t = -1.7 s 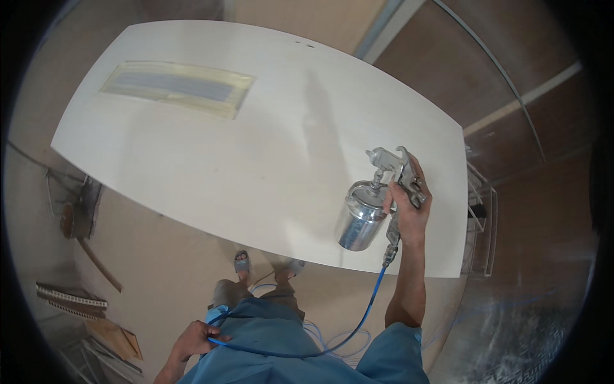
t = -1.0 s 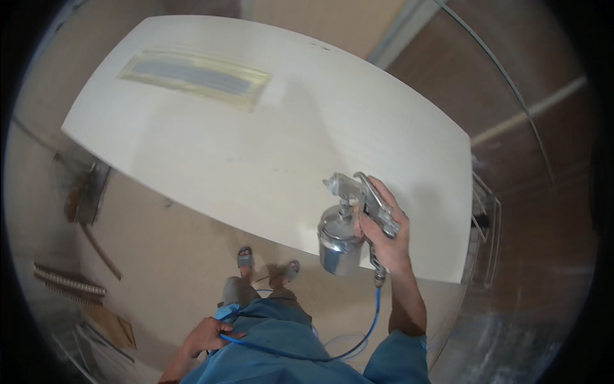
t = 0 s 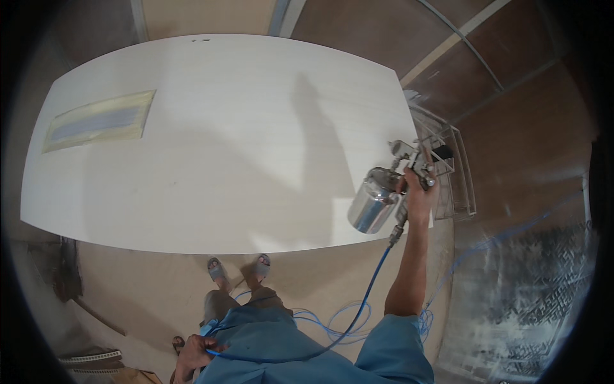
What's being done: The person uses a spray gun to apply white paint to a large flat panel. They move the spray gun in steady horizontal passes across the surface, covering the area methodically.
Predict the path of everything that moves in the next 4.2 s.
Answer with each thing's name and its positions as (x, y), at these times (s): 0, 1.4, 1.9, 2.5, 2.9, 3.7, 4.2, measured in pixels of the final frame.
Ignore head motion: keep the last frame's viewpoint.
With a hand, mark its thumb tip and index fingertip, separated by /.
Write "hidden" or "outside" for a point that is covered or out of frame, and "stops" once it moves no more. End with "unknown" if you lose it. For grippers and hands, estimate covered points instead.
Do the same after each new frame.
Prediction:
metal spray gun with paint cup: (391, 184) (428, 184) (273, 212) (272, 242) (409, 205) (301, 237) (202, 268)
blue air hose: (324, 349) (342, 324) (283, 374) (293, 383) (337, 356) outside outside
left hand: (226, 350)/(207, 353) (246, 348)/(226, 352) (198, 360)/(180, 364) (206, 362)/(190, 367) (246, 360)/(227, 364) (213, 371)/(199, 375) (217, 380)/(200, 383)
right hand: (408, 171)/(421, 147) (443, 172)/(453, 153) (283, 198)/(292, 156) (282, 235)/(291, 186) (420, 191)/(432, 169) (312, 229)/(323, 193) (205, 260)/(202, 212)

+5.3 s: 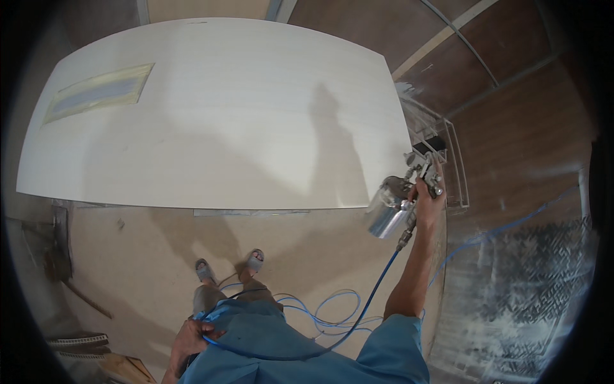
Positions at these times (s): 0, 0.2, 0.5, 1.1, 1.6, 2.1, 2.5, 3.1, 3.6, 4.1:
metal spray gun with paint cup: (403, 192) (323, 178) (278, 172) (316, 176) (463, 201) (416, 204) (275, 183) (379, 222) (457, 206) (383, 213)
blue air hose: (324, 351) (273, 363) (301, 367) (286, 357) (389, 331) (350, 358) (277, 359) (324, 371) (379, 331) (334, 359)
left hand: (223, 335)/(204, 338) (184, 329)/(164, 328) (223, 343)/(198, 347) (209, 329)/(189, 331) (301, 328)/(281, 332) (264, 331)/(245, 335) (238, 343)/(215, 347) (238, 348)/(220, 354) (289, 314)/(272, 322) (231, 313)/(215, 320)
right hand: (420, 180)/(433, 159) (340, 163)/(357, 134) (289, 153)/(298, 114) (326, 169)/(336, 137) (474, 191)/(484, 177) (433, 196)/(445, 170) (284, 168)/(293, 121) (389, 216)/(401, 189) (470, 198)/(480, 187) (393, 212)/(409, 185)

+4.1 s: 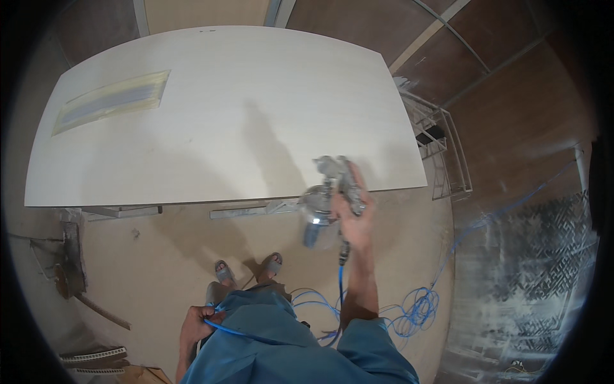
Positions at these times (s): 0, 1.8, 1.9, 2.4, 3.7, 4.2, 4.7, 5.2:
metal spray gun with paint cup: (328, 198) (330, 211) (288, 222) (271, 231) (330, 230) (230, 258) (380, 213) (431, 216)
blue air hose: (326, 346) (286, 349) (282, 358) (275, 364) (332, 363) (272, 367) (350, 358) (369, 356)
left hand: (221, 317)/(208, 326) (246, 334)/(237, 342) (245, 347)/(236, 357) (239, 349)/(229, 358) (250, 343)/(235, 350) (243, 351)/(228, 358) (267, 333)/(254, 340) (280, 333)/(266, 340)
right hand: (337, 194)/(349, 165) (338, 204)/(345, 172) (292, 211)/(295, 176) (279, 221)/(284, 182) (342, 224)/(351, 192) (237, 254)/(234, 216) (389, 205)/(396, 179) (442, 204)/(450, 182)

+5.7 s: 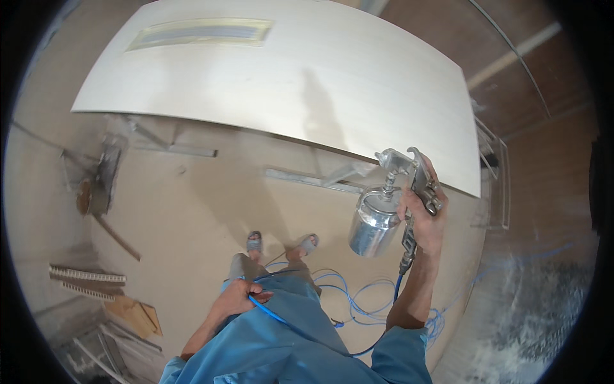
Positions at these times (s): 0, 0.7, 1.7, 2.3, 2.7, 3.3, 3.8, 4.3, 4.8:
metal spray gun with paint cup: (390, 198) (372, 217) (486, 235) (471, 227) (492, 229) (436, 226) (250, 192) (426, 242) (483, 239)
blue air hose: (331, 349) (313, 362) (382, 342) (363, 350) (394, 336) (351, 363) (290, 356) (340, 383) (408, 339)
left hand: (272, 296)/(248, 297) (254, 294)/(236, 292) (328, 281)/(306, 280) (305, 291)/(289, 290) (334, 287)/(314, 285) (291, 300)/(268, 299) (237, 306)/(214, 304) (289, 310)/(265, 304) (367, 276)/(349, 272)
right hand: (410, 191)/(422, 158) (388, 207)/(405, 169) (498, 227)/(508, 213) (488, 224)/(499, 210) (503, 222)/(514, 209) (453, 227)/(465, 200) (265, 185)/(280, 135) (442, 243)/(459, 202) (494, 234)/(505, 222)

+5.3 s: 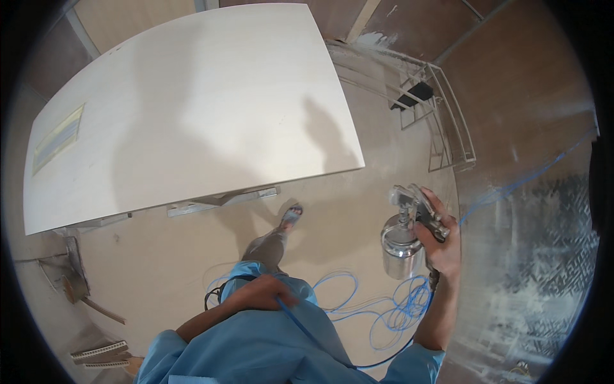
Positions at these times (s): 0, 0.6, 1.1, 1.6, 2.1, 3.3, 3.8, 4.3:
metal spray gun with paint cup: (409, 228) (391, 32) (376, 19) (418, 40) (414, 47) (56, 305) (38, 253) (30, 214)
blue air hose: (355, 367) (467, 202) (464, 135) (418, 129) (404, 125) (136, 335) (84, 324) (75, 320)
left hand: (296, 304)/(284, 301) (407, 219)/(395, 225) (424, 199)/(423, 196) (420, 129)/(412, 142) (396, 117)/(376, 115) (102, 316)/(99, 296) (61, 280)/(65, 269) (59, 280)/(66, 283)
right hand: (421, 224)/(425, 189) (393, 25)/(388, 8) (378, 4)/outside (403, 20)/(390, 6) (362, 56)/(337, 38) (58, 303)/(46, 286) (32, 252)/(25, 229) (24, 207)/(21, 187)

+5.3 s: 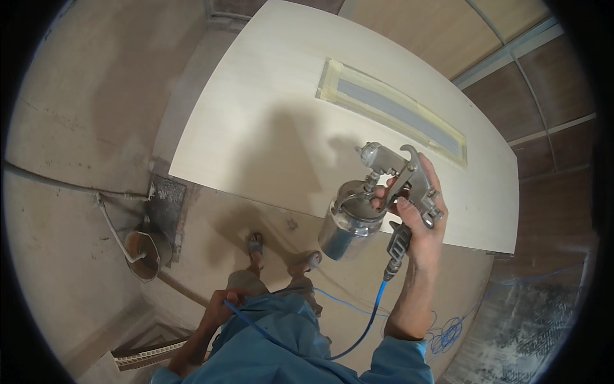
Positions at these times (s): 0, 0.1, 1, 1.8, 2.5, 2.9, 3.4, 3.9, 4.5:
metal spray gun with paint cup: (374, 197) (364, 193) (463, 268) (338, 246) (457, 245) (416, 229) (402, 209) (480, 239) (448, 251)
blue air hose: (321, 358) (318, 357) (356, 363) (266, 355) (318, 358) (286, 361) (275, 353) (353, 334) (322, 348)
left hand: (233, 294)/(249, 296) (229, 291)/(247, 294) (271, 286)/(275, 293) (209, 270)/(222, 280) (243, 269)/(251, 281) (217, 260)/(230, 274) (214, 251)/(227, 267) (296, 252)/(289, 267) (293, 249)/(279, 261)
right hand: (402, 194)/(416, 156) (390, 191)/(406, 152) (481, 259)/(498, 245) (354, 259)/(377, 221) (471, 240)/(489, 224) (443, 229)/(461, 203) (428, 209)/(449, 186) (491, 235)/(506, 224) (459, 258)/(468, 237)

